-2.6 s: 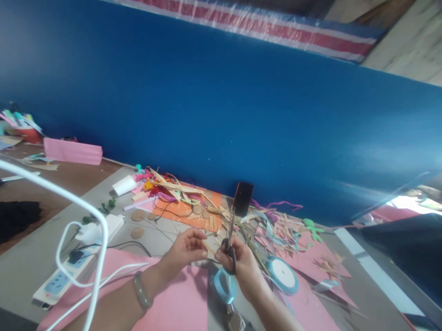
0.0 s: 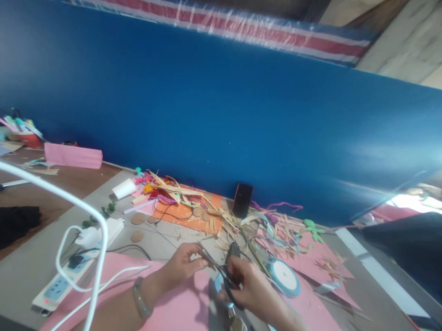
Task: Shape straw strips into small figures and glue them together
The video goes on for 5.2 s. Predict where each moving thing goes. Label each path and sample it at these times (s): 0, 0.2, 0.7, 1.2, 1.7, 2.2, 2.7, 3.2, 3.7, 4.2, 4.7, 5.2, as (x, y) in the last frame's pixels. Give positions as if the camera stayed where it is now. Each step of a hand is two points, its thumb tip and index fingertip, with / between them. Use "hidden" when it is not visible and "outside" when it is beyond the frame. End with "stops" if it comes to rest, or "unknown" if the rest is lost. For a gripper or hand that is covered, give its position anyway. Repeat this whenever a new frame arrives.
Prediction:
black-handled scissors: (221, 270) (222, 272) (223, 272) (223, 274) (273, 267) (290, 289) (291, 286) (288, 291) (289, 304) stops
small tan straw strip piece: (204, 254) (205, 255) (205, 255) (205, 256) (197, 240) (194, 235) (190, 231) (191, 229) stops
left hand: (208, 262)/(215, 263) (209, 262)/(214, 264) (210, 261)/(216, 264) (209, 262)/(216, 266) (198, 242)/(200, 249) (197, 239)/(195, 242) (193, 237)/(192, 239) (194, 235)/(190, 234) (194, 235)/(192, 232) (193, 231)/(190, 231) stops
right hand: (222, 290)/(237, 281) (223, 295)/(237, 283) (222, 293)/(239, 283) (225, 292)/(241, 284) (273, 266)/(282, 270) (296, 289)/(305, 297) (299, 292)/(300, 294) (306, 298)/(296, 305) (237, 272)/(232, 273) (202, 245)/(200, 249) stops

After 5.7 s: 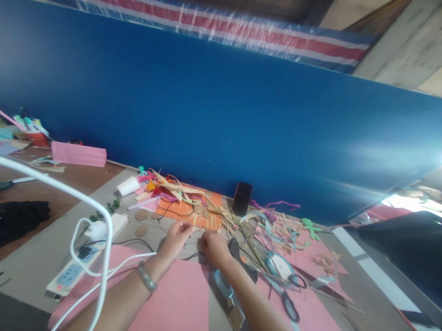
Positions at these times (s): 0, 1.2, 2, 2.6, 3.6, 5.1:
small tan straw strip piece: (195, 222) (202, 234) (205, 237) stops
left hand: (196, 227)/(192, 229) (202, 234)/(199, 237) (204, 239)/(200, 241) (206, 240)/(201, 242) (206, 241)/(206, 249) (206, 247)/(205, 251)
right hand: (205, 241)/(202, 245) (203, 237)/(203, 241) (205, 237)/(205, 242) (209, 237)/(209, 241) stops

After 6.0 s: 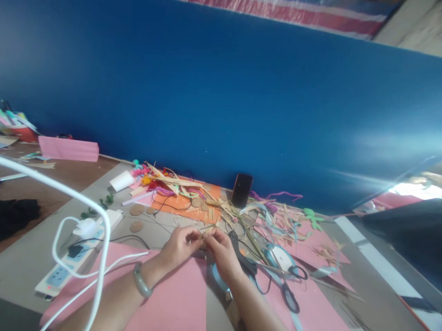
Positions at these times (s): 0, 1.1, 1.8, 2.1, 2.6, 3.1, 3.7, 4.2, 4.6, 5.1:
right hand: (205, 232)/(209, 240) (210, 229)/(212, 240) (208, 233)/(209, 231) (207, 233)/(208, 234) (206, 234)/(209, 237) stops

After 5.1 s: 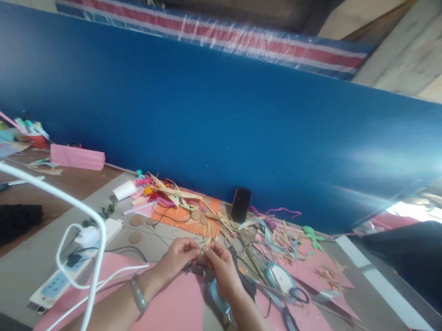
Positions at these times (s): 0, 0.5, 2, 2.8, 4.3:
black hot glue gun: (242, 275) (242, 275) (233, 268) (239, 254) (230, 265)
left hand: (199, 250)/(197, 255) (202, 251)/(199, 254) (196, 240)/(193, 244) (197, 242)/(194, 244) (199, 247)/(199, 252)
right hand: (204, 244)/(206, 253) (204, 246)/(206, 253) (246, 287)/(240, 276) (234, 263)/(232, 270) (224, 272)/(226, 273)

